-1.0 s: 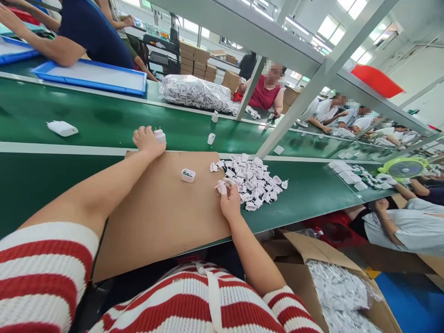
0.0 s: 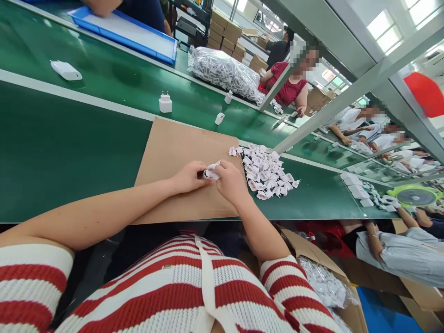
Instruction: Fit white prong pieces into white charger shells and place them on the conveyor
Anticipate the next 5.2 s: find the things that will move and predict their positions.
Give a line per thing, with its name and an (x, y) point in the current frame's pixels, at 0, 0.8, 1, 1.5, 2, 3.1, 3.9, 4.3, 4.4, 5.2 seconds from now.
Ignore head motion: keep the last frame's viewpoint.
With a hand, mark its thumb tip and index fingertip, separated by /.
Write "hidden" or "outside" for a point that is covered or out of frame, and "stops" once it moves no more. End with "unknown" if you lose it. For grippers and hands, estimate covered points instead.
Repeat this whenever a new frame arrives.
white charger shell: (210, 174) (207, 172) (211, 174) (209, 149) (208, 110) (160, 100) stops
white charger shell: (219, 118) (219, 118) (219, 118) (219, 118) (219, 118) (202, 167) stops
white prong piece: hidden hidden hidden (228, 153) (224, 153) (219, 158) (208, 166) (211, 165) (207, 167) (205, 167)
left hand: (213, 181)/(208, 178) (212, 180)/(206, 179) (212, 180)/(208, 178) (211, 157)/(205, 153) (208, 118)/(204, 110) (203, 173)/(201, 163) (206, 176)/(203, 172) (206, 177)/(204, 171) (206, 176)/(203, 173) (206, 176)/(202, 175)
right hand: (220, 176)/(212, 175) (217, 175)/(210, 174) (217, 176)/(210, 168) (226, 155)/(229, 146) (226, 157)/(225, 148) (218, 158)/(219, 148) (207, 167)/(204, 162) (210, 165)/(209, 160) (209, 168)/(204, 164) (212, 172)/(204, 172)

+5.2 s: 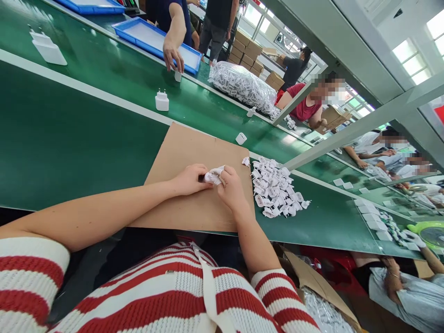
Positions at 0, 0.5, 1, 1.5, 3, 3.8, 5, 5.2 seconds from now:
white charger shell: (210, 178) (213, 178) (213, 177) (212, 178) (224, 161) (220, 164) (198, 113) (198, 113)
white charger shell: (241, 139) (241, 139) (241, 139) (241, 139) (241, 139) (241, 139) (181, 103) (213, 153)
white prong piece: (216, 176) (215, 175) (214, 174) (213, 173) (227, 163) (223, 162) hidden hidden
white prong piece: hidden hidden hidden hidden hidden hidden (232, 157) (223, 163)
left hand: (216, 186)/(211, 184) (216, 185)/(209, 181) (215, 186)/(207, 182) (212, 184)/(212, 177) (221, 165)/(219, 161) (218, 167)/(216, 162) (188, 109)/(179, 104) (205, 155)/(199, 149)
right hand: (221, 182)/(213, 180) (219, 178)/(214, 177) (221, 179)/(216, 180) (213, 179)/(213, 176) (225, 162)/(226, 157) (222, 161)/(226, 149) (233, 158)/(232, 154) (221, 165)/(221, 162)

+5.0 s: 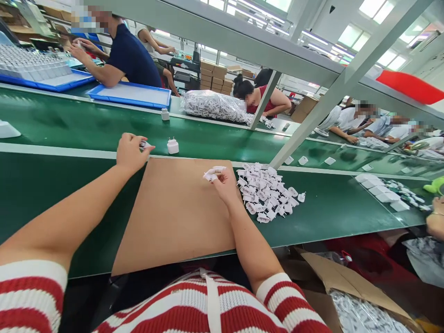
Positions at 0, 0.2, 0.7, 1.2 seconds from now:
white charger shell: (144, 145) (177, 183) (183, 202) (170, 203)
white prong piece: (210, 176) (203, 184) (205, 189) (197, 194)
left hand: (158, 145)/(151, 143) (184, 182)/(178, 177) (196, 205)/(194, 196) (195, 203)/(192, 203)
right hand: (211, 177)/(209, 173) (201, 187)/(202, 183) (206, 189)/(205, 188) (203, 198)/(197, 199)

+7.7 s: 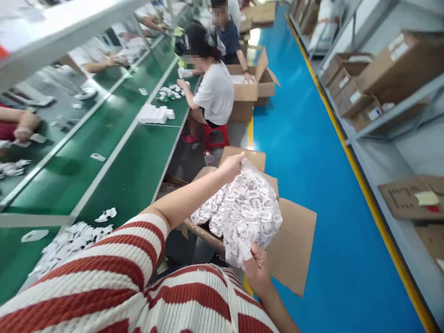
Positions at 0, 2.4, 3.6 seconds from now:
clear bag of white prong pieces: (250, 213) (31, 283) (31, 283)
left hand: (245, 151)/(240, 161) outside outside

